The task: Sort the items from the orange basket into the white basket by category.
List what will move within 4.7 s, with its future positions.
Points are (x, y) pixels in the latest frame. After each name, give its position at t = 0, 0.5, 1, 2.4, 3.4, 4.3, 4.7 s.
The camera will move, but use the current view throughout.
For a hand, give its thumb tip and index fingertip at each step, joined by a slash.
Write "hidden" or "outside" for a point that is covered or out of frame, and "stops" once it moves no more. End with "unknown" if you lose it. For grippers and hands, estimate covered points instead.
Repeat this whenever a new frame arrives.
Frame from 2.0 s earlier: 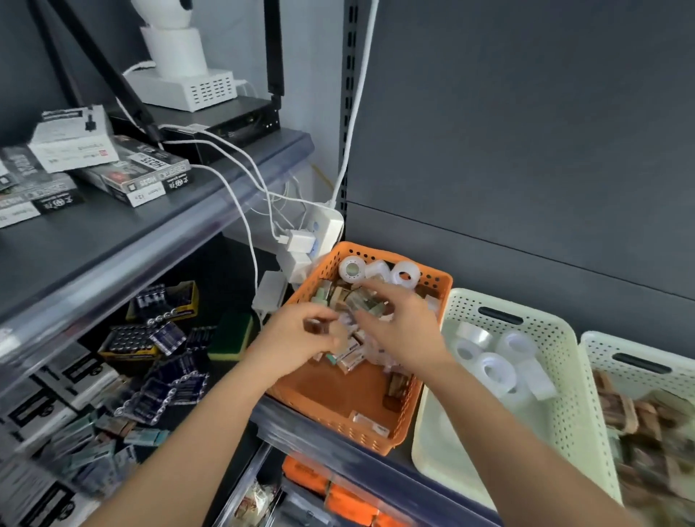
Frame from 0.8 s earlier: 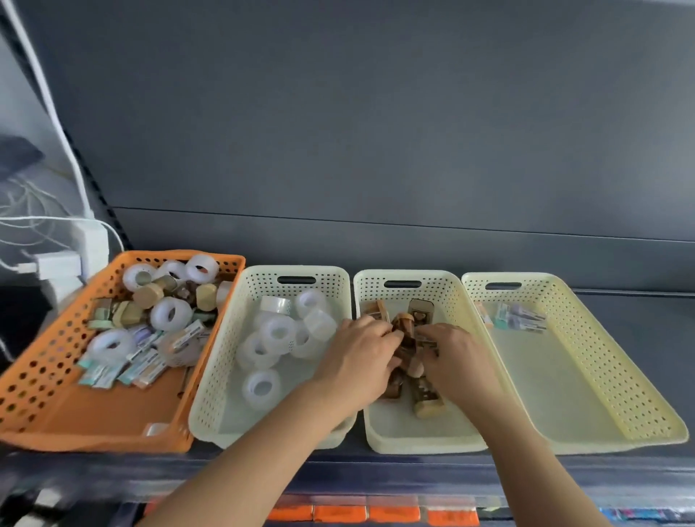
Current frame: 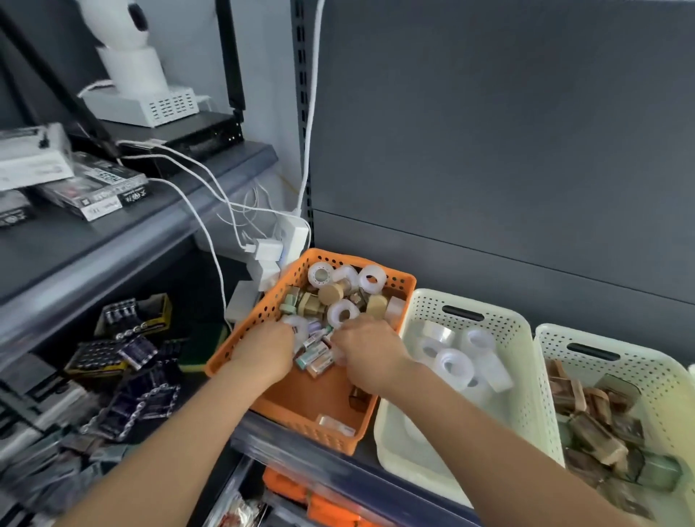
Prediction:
bunch of small wrapped erasers: (301, 352) (298, 349) (288, 362) (655, 373) outside stops
bunch of small wrapped erasers: (315, 358) (312, 360) (307, 360) outside outside stops
clear tape roll: (294, 327) (294, 327) (294, 327) (294, 327) (294, 327) (300, 337) (303, 341)
left hand: (278, 347)/(281, 343) (281, 348)/(282, 326) (262, 362)/(277, 338) outside (665, 380)/(659, 358) (290, 353)/(306, 340) (284, 341)/(294, 347)
right hand: (353, 346)/(342, 341) (318, 353)/(312, 343) (318, 361)/(306, 346) outside outside/(689, 363) (345, 357)/(348, 355) (344, 344)/(351, 349)

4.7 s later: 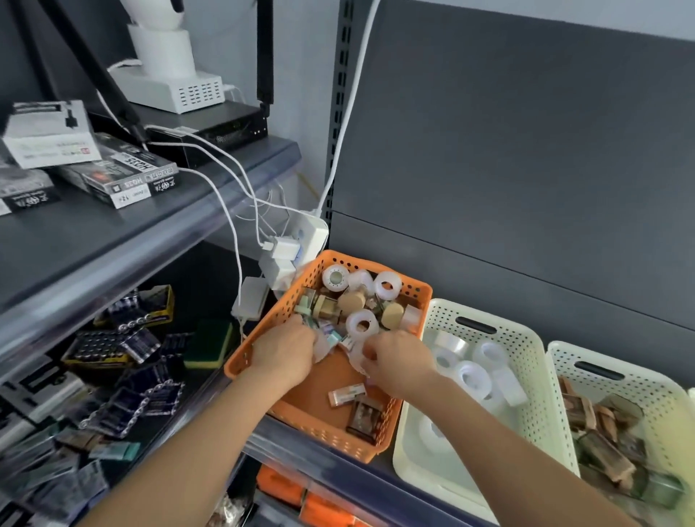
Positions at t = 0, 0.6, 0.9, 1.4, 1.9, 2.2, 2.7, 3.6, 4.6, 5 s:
clear tape roll: (318, 344) (460, 345) (469, 382) hidden hidden hidden hidden hidden hidden hidden
clear tape roll: (362, 355) (495, 340) (495, 403) hidden hidden hidden hidden hidden hidden hidden
pale green pencil sharpener: (305, 301) (305, 301) (305, 301) (305, 301) (305, 301) (321, 299) (350, 296) (615, 424) stops
brown pencil sharpener: (366, 419) (366, 419) (366, 419) (366, 419) (369, 425) (376, 389) (388, 327) (647, 427) hidden hidden
bunch of small wrapped erasers: hidden hidden hidden hidden hidden hidden hidden (296, 340) (296, 340) (304, 359)
bunch of small wrapped erasers: hidden hidden hidden hidden hidden hidden hidden (381, 366) (372, 372) (346, 367)
left hand: (300, 344)/(310, 350) (461, 348)/(446, 355) (478, 422)/(464, 410) (376, 368)/(372, 376) (308, 334)/(312, 332) (309, 305)/(326, 273) (350, 294)/(346, 281) (581, 415)/(618, 387) (327, 409)/(322, 405) (290, 350)/(296, 353)
right hand: (363, 351)/(368, 356) (501, 344)/(500, 341) (488, 397)/(501, 405) (422, 385)/(441, 396) (348, 422)/(366, 395) (339, 395)/(354, 377) (367, 339)/(384, 313) (658, 431)/(650, 424) (383, 375)/(387, 381) (371, 363)/(368, 362)

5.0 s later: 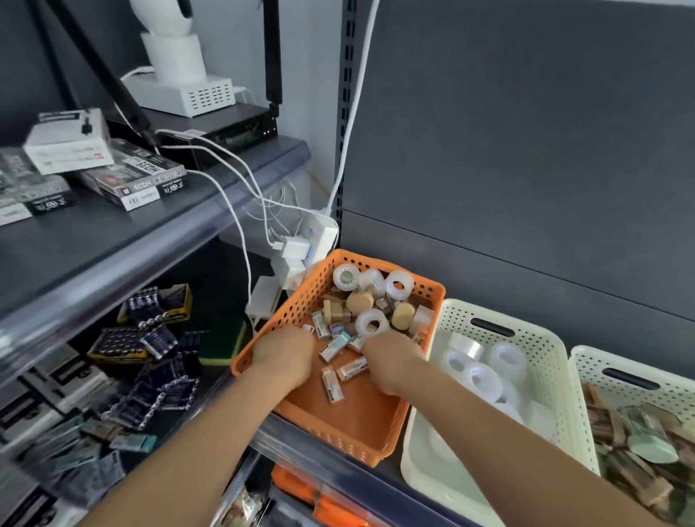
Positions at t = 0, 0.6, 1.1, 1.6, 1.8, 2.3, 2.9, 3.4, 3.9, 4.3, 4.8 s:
bunch of small wrapped erasers: (313, 359) (325, 391) (320, 397) (324, 391) (343, 362) (548, 361) outside outside stops
bunch of small wrapped erasers: (354, 367) (345, 379) (356, 387) (349, 374) (370, 343) (608, 354) outside outside stops
left hand: (299, 349)/(305, 352) (338, 406)/(321, 349) (335, 402)/(329, 376) (341, 383)/(337, 368) (354, 353)/(347, 341) (551, 346)/(532, 335) outside outside (576, 371)/(565, 360) (392, 337)/(394, 333) (337, 320)/(338, 301)
right hand: (380, 364)/(378, 363) (363, 379)/(343, 351) (374, 376)/(355, 359) (363, 365)/(361, 363) (373, 333)/(373, 334) (603, 349)/(582, 335) outside outside (632, 404)/(610, 373) (435, 352)/(428, 338) (369, 312)/(363, 280)

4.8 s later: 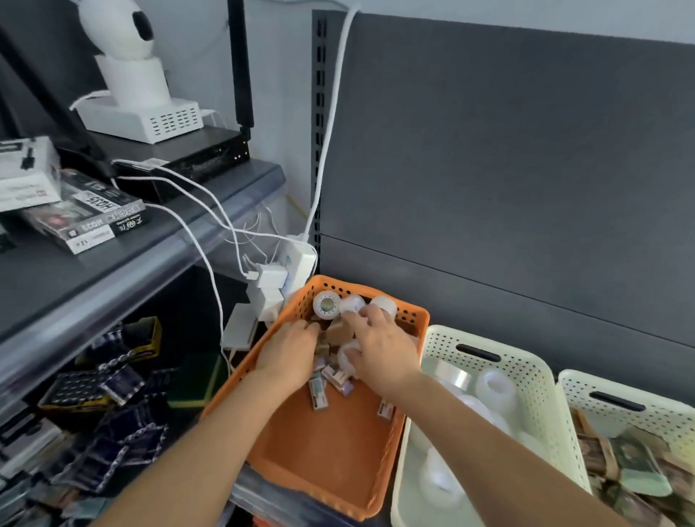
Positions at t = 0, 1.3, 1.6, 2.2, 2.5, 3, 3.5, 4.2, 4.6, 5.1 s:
tan pencil sharpener: (319, 342) (619, 419) (612, 442) (691, 488) stops
tan-capped pencil sharpener: (339, 331) (673, 440) (655, 442) (660, 456) stops
bunch of small wrapped erasers: hidden (323, 370) (323, 370) (323, 370) (320, 374) (316, 381) (319, 385) (443, 356) outside outside
left hand: (318, 352)/(319, 332) (619, 428)/(628, 376) (594, 449)/(608, 435) (491, 385)/(490, 377) (332, 356)/(344, 354) (299, 356)/(318, 339) (298, 391)/(301, 389) (454, 368)/(456, 349) outside outside
right hand: (351, 344)/(344, 310) (694, 455)/(691, 420) (671, 474)/(667, 425) (509, 396)/(506, 369) (374, 377)/(372, 369) (315, 401)/(330, 380) (335, 403)/(333, 391) (459, 348)/(457, 333) outside outside

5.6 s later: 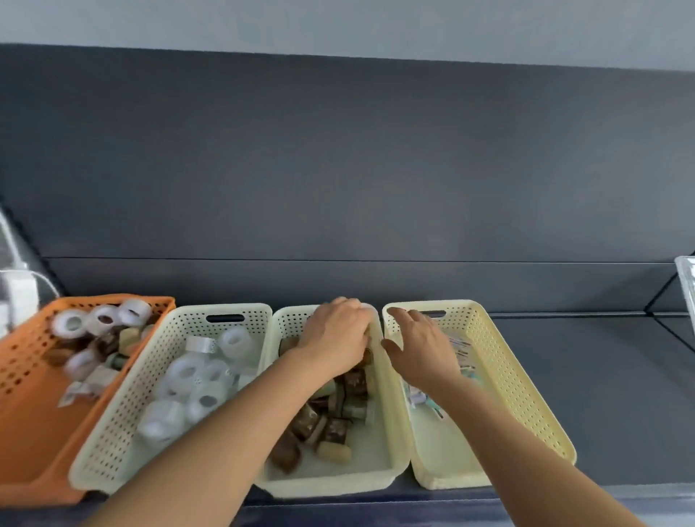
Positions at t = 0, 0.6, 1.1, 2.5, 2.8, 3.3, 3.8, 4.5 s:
clear tape roll: (102, 378) (106, 384) (109, 388) (133, 343) (165, 372) (150, 376) hidden hidden
clear tape roll: (102, 319) (102, 319) (102, 319) (174, 307) (210, 355) (199, 361) hidden hidden
left hand: (370, 327)/(368, 318) (109, 345)/(123, 339) (106, 390)/(108, 378) (153, 349)/(135, 335) (175, 379)/(144, 390) (158, 386)/(129, 399) (61, 357)/(71, 356) (53, 369)/(71, 355)
right hand: (382, 335)/(388, 305) (145, 345)/(146, 327) (103, 351)/(108, 337) (171, 317)/(182, 309) (202, 359)/(220, 359) (179, 361)/(203, 337) (103, 343)/(115, 333) (98, 357)/(103, 332)

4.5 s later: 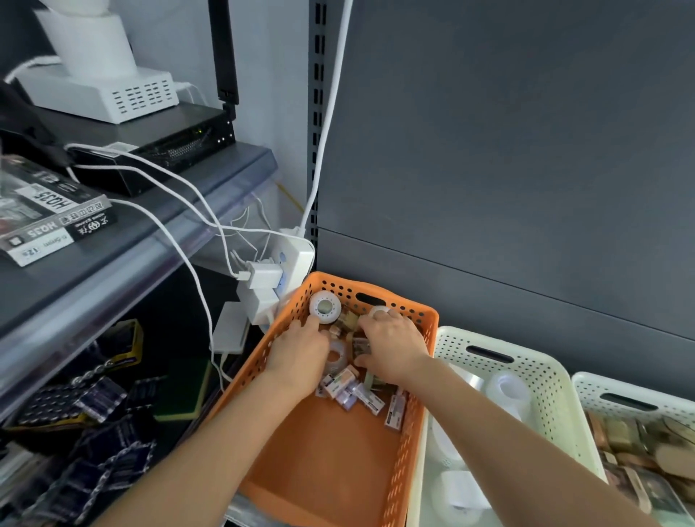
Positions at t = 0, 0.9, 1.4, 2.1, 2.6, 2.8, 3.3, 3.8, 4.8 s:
brown pencil sharpener: hidden (482, 360) (667, 484) (650, 469) (638, 459) stops
brown pencil sharpener: (362, 346) (516, 361) outside (693, 470) (682, 463) stops
clear tape roll with printed core: (325, 306) (325, 306) (325, 306) (325, 306) (325, 306) (325, 306) (340, 309) (355, 311) (501, 424)
clear tape roll: (335, 354) (335, 354) (335, 354) (335, 354) (335, 354) (335, 354) (334, 360) (379, 316) (534, 408)
left hand: (311, 348)/(321, 335) (490, 384)/(482, 337) (668, 492)/(663, 435) (569, 409)/(559, 386) (336, 381)/(342, 375) (333, 397)/(332, 380) (301, 350)/(317, 340) (353, 310)/(356, 292) (523, 425)/(501, 406)
right hand: (356, 352)/(357, 323) (512, 371)/(525, 340) outside (612, 422)/(594, 395) (387, 390)/(386, 382) (369, 377)/(364, 367) (346, 370)/(330, 355) (393, 315)/(390, 314) (556, 424)/(558, 400)

